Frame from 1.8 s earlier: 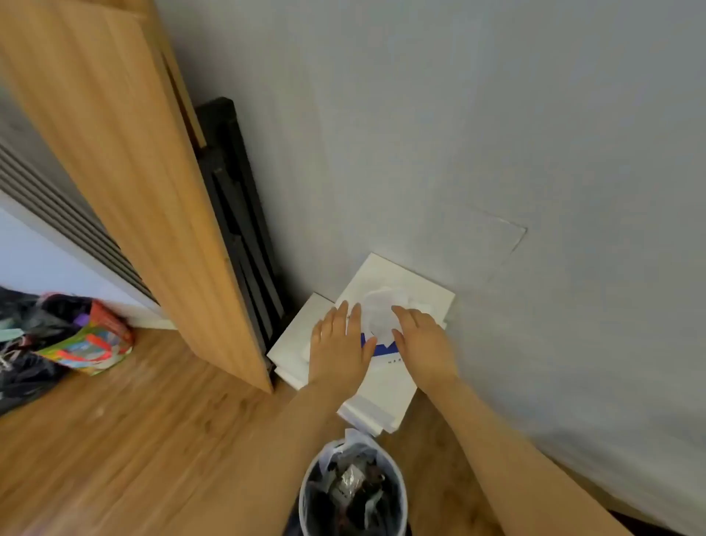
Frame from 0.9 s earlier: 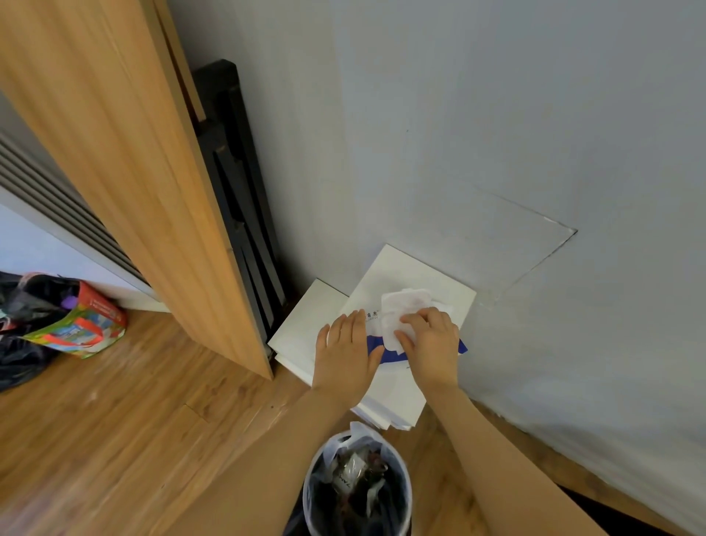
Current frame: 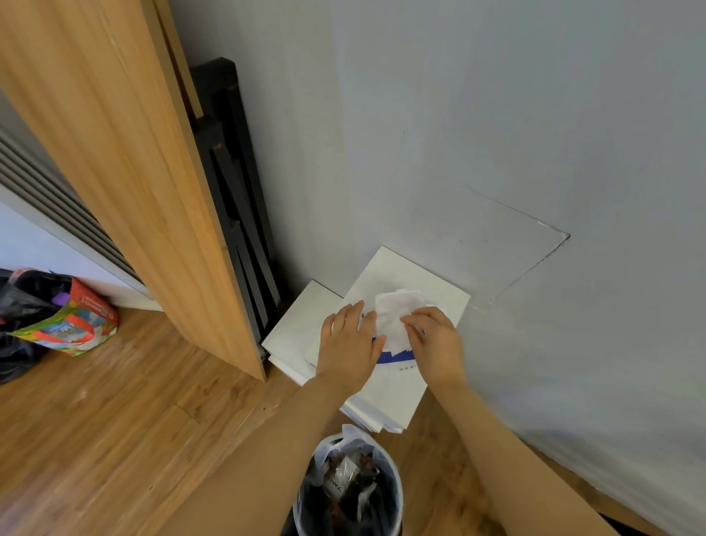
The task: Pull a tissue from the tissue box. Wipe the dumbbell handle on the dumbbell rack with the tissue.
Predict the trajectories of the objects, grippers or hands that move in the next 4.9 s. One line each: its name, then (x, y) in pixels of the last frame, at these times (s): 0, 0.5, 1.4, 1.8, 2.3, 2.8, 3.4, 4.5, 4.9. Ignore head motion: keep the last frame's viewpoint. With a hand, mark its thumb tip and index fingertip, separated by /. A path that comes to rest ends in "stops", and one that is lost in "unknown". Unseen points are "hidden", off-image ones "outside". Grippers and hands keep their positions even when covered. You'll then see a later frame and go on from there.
white tissue: (397, 333) (411, 331) outside outside outside outside outside outside outside
left hand: (384, 337)/(373, 315) (388, 330)/(377, 304) outside outside outside outside outside outside outside
right hand: (403, 326)/(408, 314) (432, 322)/(422, 319) outside outside outside outside outside outside outside

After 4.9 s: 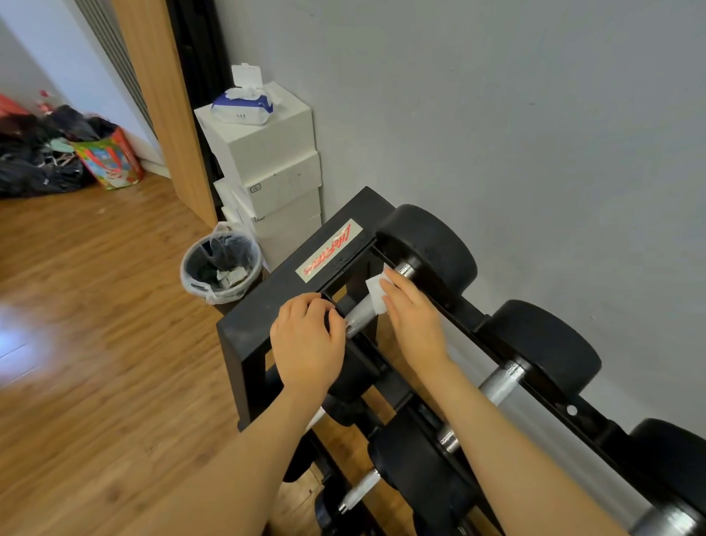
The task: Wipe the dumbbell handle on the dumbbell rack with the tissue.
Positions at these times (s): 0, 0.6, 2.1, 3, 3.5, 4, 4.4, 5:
white tissue: (377, 292) (382, 280) (387, 278) (382, 278) (379, 280) (390, 272) stops
left hand: (327, 310)/(331, 312) (327, 310)/(334, 316) (330, 321)/(319, 303) (330, 323)/(322, 307) (330, 324)/(324, 311) stops
right hand: (387, 309)/(383, 275) (386, 311)/(390, 277) (392, 308)/(398, 279) (389, 312)/(391, 279) (390, 317)/(387, 278) (393, 308)/(398, 271) (389, 305)/(391, 273) (391, 304)/(393, 278)

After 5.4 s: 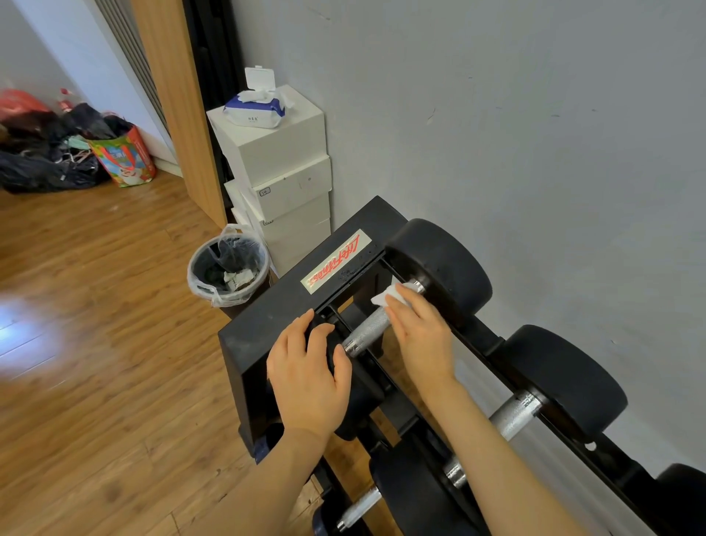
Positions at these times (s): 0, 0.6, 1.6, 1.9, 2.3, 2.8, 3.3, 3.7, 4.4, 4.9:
white tissue: (387, 295) (398, 291) (403, 302) (403, 301) (405, 305) (403, 305) (402, 298) (402, 307) (394, 307) (392, 315)
left hand: (333, 344)/(329, 330) (333, 344)/(329, 330) (334, 343)/(328, 329) (334, 342)/(326, 321) stops
right hand: (390, 322)/(392, 298) (396, 309)/(401, 293) (404, 311)/(413, 298) (402, 309)/(411, 297) (406, 312)/(413, 301) (403, 312)/(410, 300) (403, 303)/(405, 294) (404, 312)/(408, 299) (397, 307)/(398, 297) (394, 316)/(394, 304)

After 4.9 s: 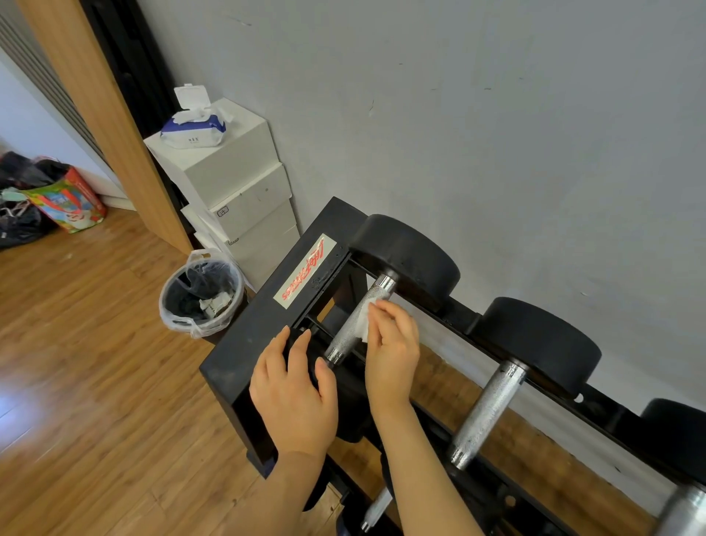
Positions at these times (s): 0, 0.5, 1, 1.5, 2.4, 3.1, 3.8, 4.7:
white tissue: (368, 315) (368, 323) (373, 315) (363, 323) (362, 322) (346, 342) (346, 337) (348, 336)
left hand: (314, 358)/(304, 334) (314, 357)/(307, 335) (314, 357)/(307, 336) (313, 358)/(306, 336) (313, 358)/(307, 338) (323, 373)/(306, 337) stops
right hand: (370, 316)/(369, 303) (372, 318)/(372, 304) (379, 305)/(378, 292) (371, 338)/(366, 306) (382, 335)/(360, 304) (372, 357)/(348, 330) (351, 338)/(347, 321) (354, 344)/(345, 320)

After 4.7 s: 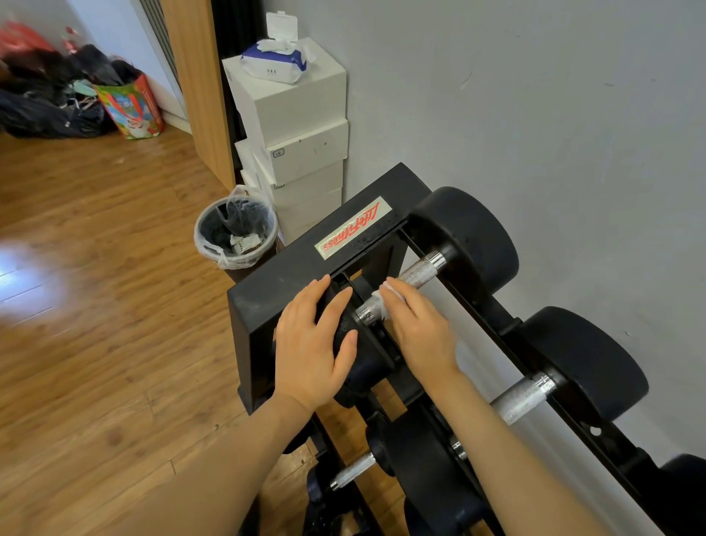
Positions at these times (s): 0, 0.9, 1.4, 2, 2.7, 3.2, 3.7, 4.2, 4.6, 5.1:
white tissue: (383, 301) (396, 298) (390, 304) (388, 310) (362, 314) (368, 309) (374, 307) (362, 313) (367, 308) (377, 306)
right hand: (388, 310)/(384, 284) (397, 302)/(399, 289) (394, 310)/(394, 295) (386, 310)/(379, 306) (371, 330)/(365, 305) (375, 311)/(361, 292) (380, 304)/(367, 285) (376, 327)/(362, 302) (375, 329)/(368, 302) (381, 322)/(379, 300)

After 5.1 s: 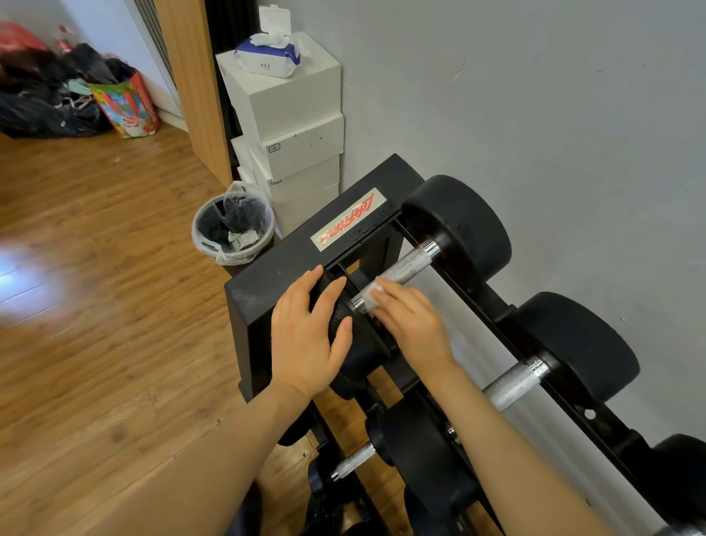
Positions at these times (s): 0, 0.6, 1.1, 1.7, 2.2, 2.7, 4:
white tissue: (372, 295) (360, 298) (355, 301) (384, 282) (395, 295) (496, 395) (491, 373)
left hand: (345, 314)/(337, 283) (345, 314)/(338, 281) (345, 315)/(339, 282) (344, 314)/(338, 281) (345, 313)/(337, 280) (397, 389)/(401, 345) (464, 442)/(441, 411)
right hand: (376, 311)/(374, 289) (368, 312)/(360, 288) (360, 304)/(349, 278) (387, 304)/(386, 270) (400, 320)/(399, 292) (494, 407)/(495, 380) (498, 397)/(501, 359)

